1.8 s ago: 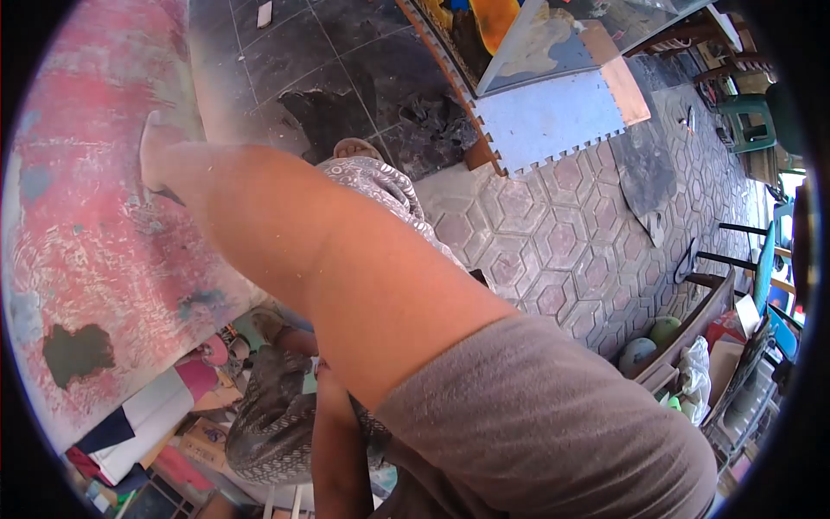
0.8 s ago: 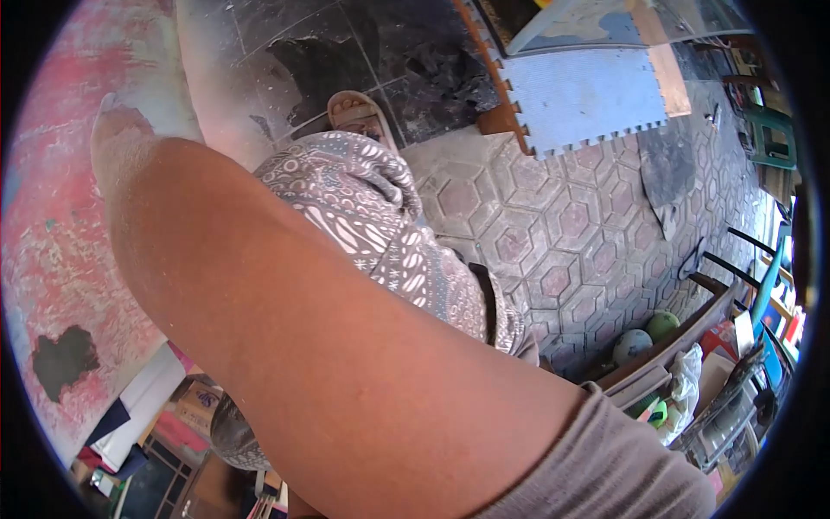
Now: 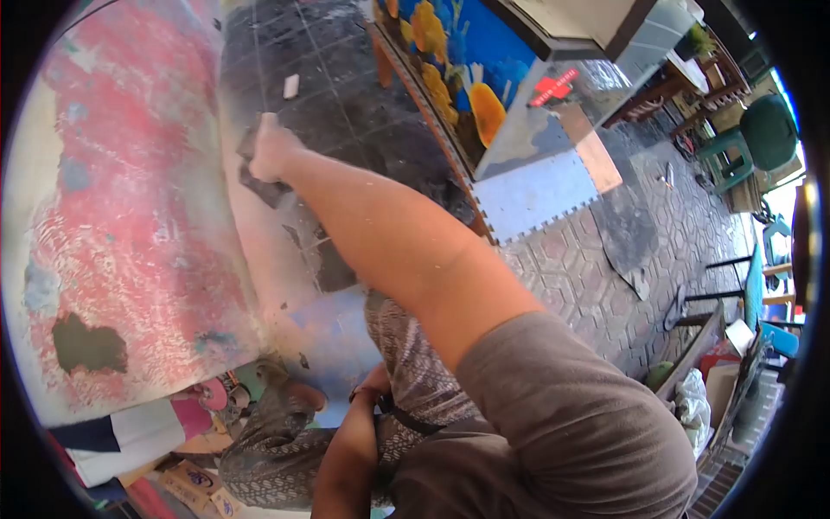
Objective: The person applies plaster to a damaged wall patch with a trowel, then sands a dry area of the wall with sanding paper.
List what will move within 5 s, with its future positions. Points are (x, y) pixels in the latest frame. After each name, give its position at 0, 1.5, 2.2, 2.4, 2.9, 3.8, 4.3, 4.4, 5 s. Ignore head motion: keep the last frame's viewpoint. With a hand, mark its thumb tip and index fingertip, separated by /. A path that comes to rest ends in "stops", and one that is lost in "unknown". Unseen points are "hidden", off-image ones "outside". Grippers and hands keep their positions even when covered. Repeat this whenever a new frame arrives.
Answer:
wooden-handled metal scraper: (257, 140) hidden (146, 232) (141, 239) (139, 239) (137, 166) (161, 122) (170, 119) (193, 120)
dark sandpaper sheet: (263, 183) (169, 261) (178, 252) (170, 257) (172, 256) (162, 216) (169, 176) (175, 177) (204, 178)
left hand: (400, 368)/(403, 366) (262, 262)/(268, 254) (283, 291)/(284, 275) (293, 320)/(291, 302) (226, 313)/(222, 300) (160, 230)/(160, 222) (163, 196)/(162, 194) (168, 208)/(164, 199) (173, 249)/(166, 234)
right hand: (257, 164)/(276, 122) (188, 258)/(156, 245) (185, 247)/(139, 215) (179, 248)/(134, 212) (178, 248)/(131, 206) (150, 201)/(135, 135) (164, 156)/(164, 98) (170, 158)/(173, 98) (201, 157)/(196, 86)

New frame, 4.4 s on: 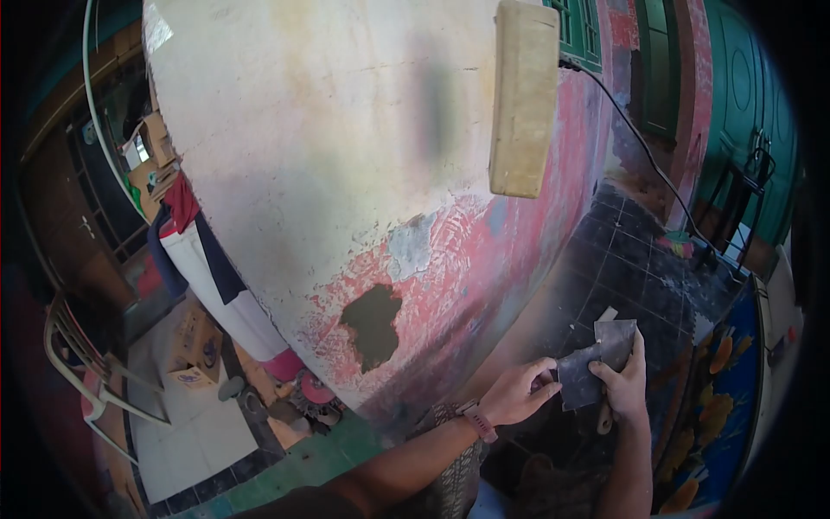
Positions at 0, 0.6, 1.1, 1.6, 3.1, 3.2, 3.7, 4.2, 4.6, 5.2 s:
wooden-handled metal scraper: (616, 341) (622, 362) (643, 356) (665, 355) (637, 302) (635, 301) (617, 296) (619, 316) (630, 327) (628, 348)
dark sandpaper sheet: (580, 376) (585, 397) (608, 393) (628, 385) (628, 318) (627, 317) (609, 311) (606, 336) (617, 361) (616, 378)
left hand: (556, 385)/(555, 371) (528, 408)/(531, 389) (559, 451)/(558, 438) outside (552, 471)/(544, 478) (541, 483)/(531, 490) (573, 405)/(564, 415) (501, 483)/(493, 485) (532, 421)/(521, 419) (402, 446)/(395, 436)
right hand: (595, 368)/(625, 323) (601, 389)/(643, 343) (622, 384)/(673, 330) (646, 381)/(691, 334) (630, 320)/(653, 289) (626, 325)/(648, 295) (614, 316)/(631, 286) (612, 335)/(631, 300) (622, 344)/(639, 312) (621, 363)/(636, 334)

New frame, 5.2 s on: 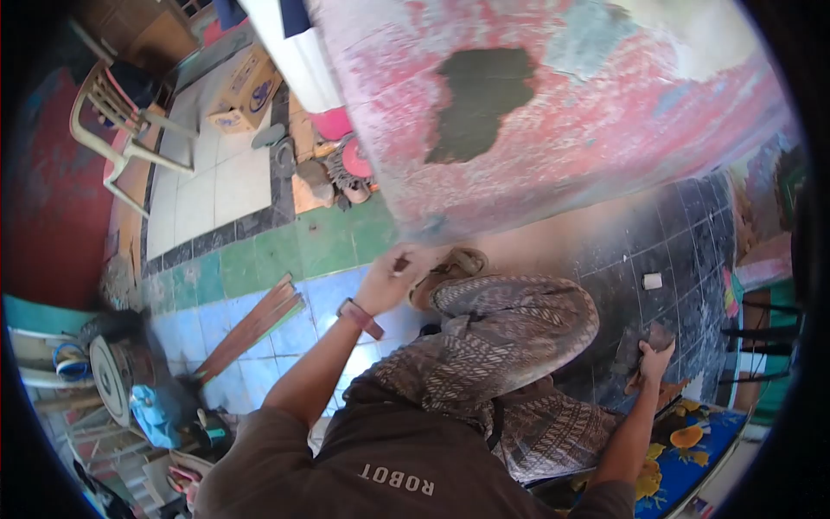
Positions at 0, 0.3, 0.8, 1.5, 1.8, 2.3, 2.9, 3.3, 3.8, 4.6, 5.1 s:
wooden-handled metal scraper: (658, 337) (656, 337) (694, 331) (724, 362) (723, 348) (691, 342) (699, 377) (701, 363) (696, 360) (709, 301) (699, 269)
dark sandpaper sheet: (629, 352) (626, 349) (662, 341) (697, 363) (694, 352) (668, 358) (663, 388) (676, 368) (670, 364) (690, 307) (679, 288)
small black stool: (512, 367) (512, 367) (512, 367) (512, 367) (512, 367) (512, 367) (512, 367) (496, 354) (481, 355) (527, 335) (637, 282)
left hand: (424, 276)/(423, 259) (390, 345)/(382, 346) (420, 305)/(419, 309) (633, 251)/(636, 220) (720, 329)/(737, 290) (661, 368)/(691, 320) (617, 379)/(624, 360) (518, 383)/(510, 372) (505, 375)/(498, 356) (569, 340)/(558, 333) (675, 298)/(672, 291)
right hand: (644, 344)/(670, 333) (639, 345)/(667, 332) (675, 341)/(716, 324) (706, 365)/(740, 363) (702, 359)/(743, 349) (664, 368)/(714, 330) (680, 384)/(707, 384) (691, 356)/(721, 361) (677, 364)/(716, 354) (696, 308)/(718, 300) (691, 281)/(710, 266)

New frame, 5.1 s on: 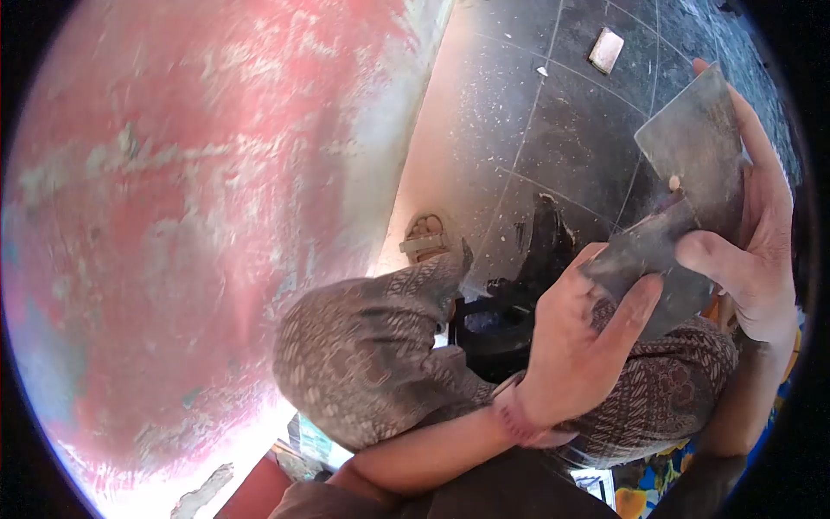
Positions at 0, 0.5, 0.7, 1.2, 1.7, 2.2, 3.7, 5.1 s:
wooden-handled metal scraper: (696, 143) (543, 47) (496, 127) (455, 127) (402, 146) (410, 109) (425, 59) (424, 80)
dark sandpaper sheet: (648, 270) (576, 301) (640, 329) (637, 257) (534, 301) (529, 328) (517, 300) (529, 290)
left hand: (650, 289)/(640, 248) (508, 327)/(532, 305) (579, 350)/(609, 310) (609, 290)/(618, 243) (514, 348)/(506, 291) (512, 337)/(504, 285) (505, 315)/(497, 272) (515, 302)/(506, 265)
right hand: (680, 243)/(721, 76) (544, 59)/(540, 37) (504, 122)/(493, 116) (464, 132)/(449, 133) (409, 152)/(406, 145) (414, 124)/(412, 125) (429, 68)/(431, 70) (431, 92)/(427, 94)

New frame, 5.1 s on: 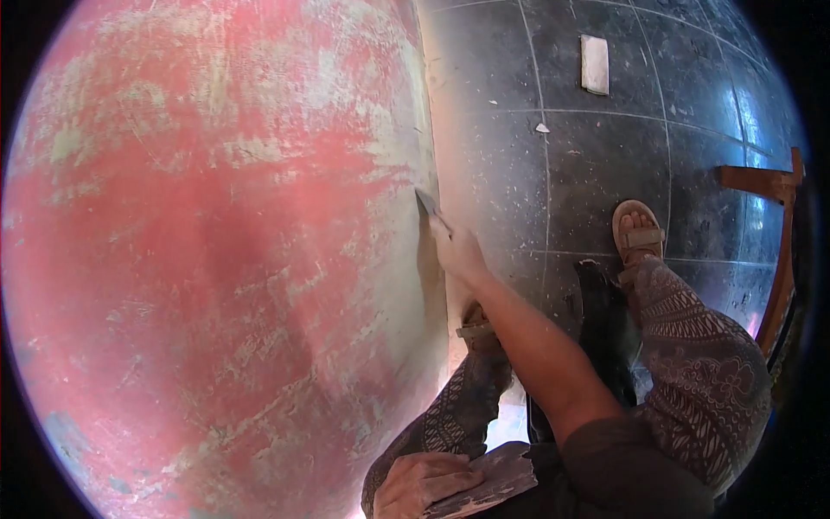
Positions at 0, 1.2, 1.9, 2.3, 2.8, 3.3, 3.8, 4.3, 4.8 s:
wooden-handled metal scraper: (427, 205) (432, 232) (433, 227) (443, 246) (428, 276) (432, 262) (440, 245) (446, 217) (466, 34)
dark sandpaper sheet: (493, 480) (497, 480) (501, 481) (502, 482) (516, 475) (504, 480) (493, 451) (525, 252) (414, 15)
left hand: (480, 489)/(477, 466) (488, 490)/(485, 470) (490, 489)/(488, 472) (488, 487)/(482, 476) (497, 486)/(499, 475) (486, 484)/(493, 473) (474, 456)/(486, 436) (531, 285)/(512, 265) (429, 38)/outside
right hand: (436, 219)/(437, 213) (440, 246)/(439, 261) (437, 238)/(440, 257) (452, 249)/(462, 275) (437, 295)/(437, 291) (436, 278)/(440, 284) (447, 255)/(454, 266) (453, 222)/(474, 236) (468, 44)/(466, 59)

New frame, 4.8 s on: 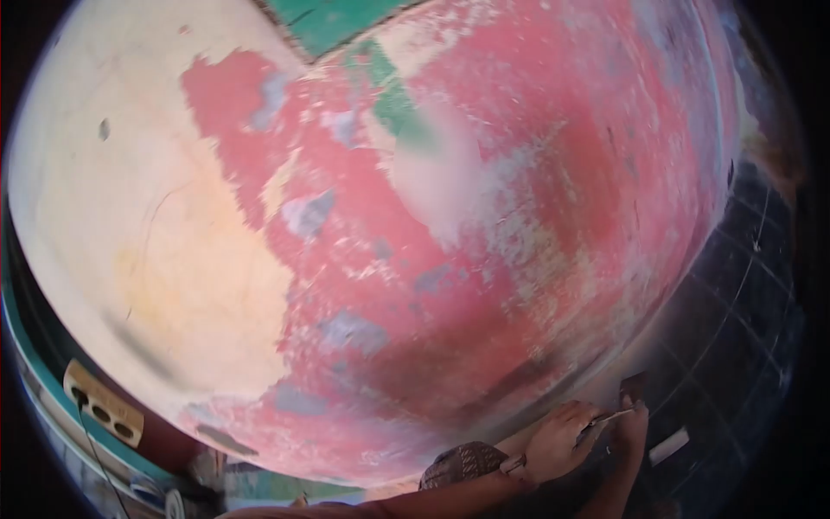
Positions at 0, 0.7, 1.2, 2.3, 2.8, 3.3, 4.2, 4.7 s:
wooden-handled metal scraper: (633, 391) (717, 377) hidden hidden (768, 127) hidden (639, 289) (684, 268)
dark sandpaper sheet: (602, 422) (647, 383) (631, 397) (581, 413) (587, 401) (575, 399) (481, 449) (443, 480)
left hand: (597, 428)/(605, 412) (638, 397)/(632, 372) (617, 403)/(621, 382) (568, 424)/(572, 402) (571, 417)/(574, 404) (561, 409)/(560, 386) (468, 451)/(474, 435) (430, 489)/(434, 474)
right hand: (627, 396)/(621, 398) (712, 397)/(692, 387) unknown

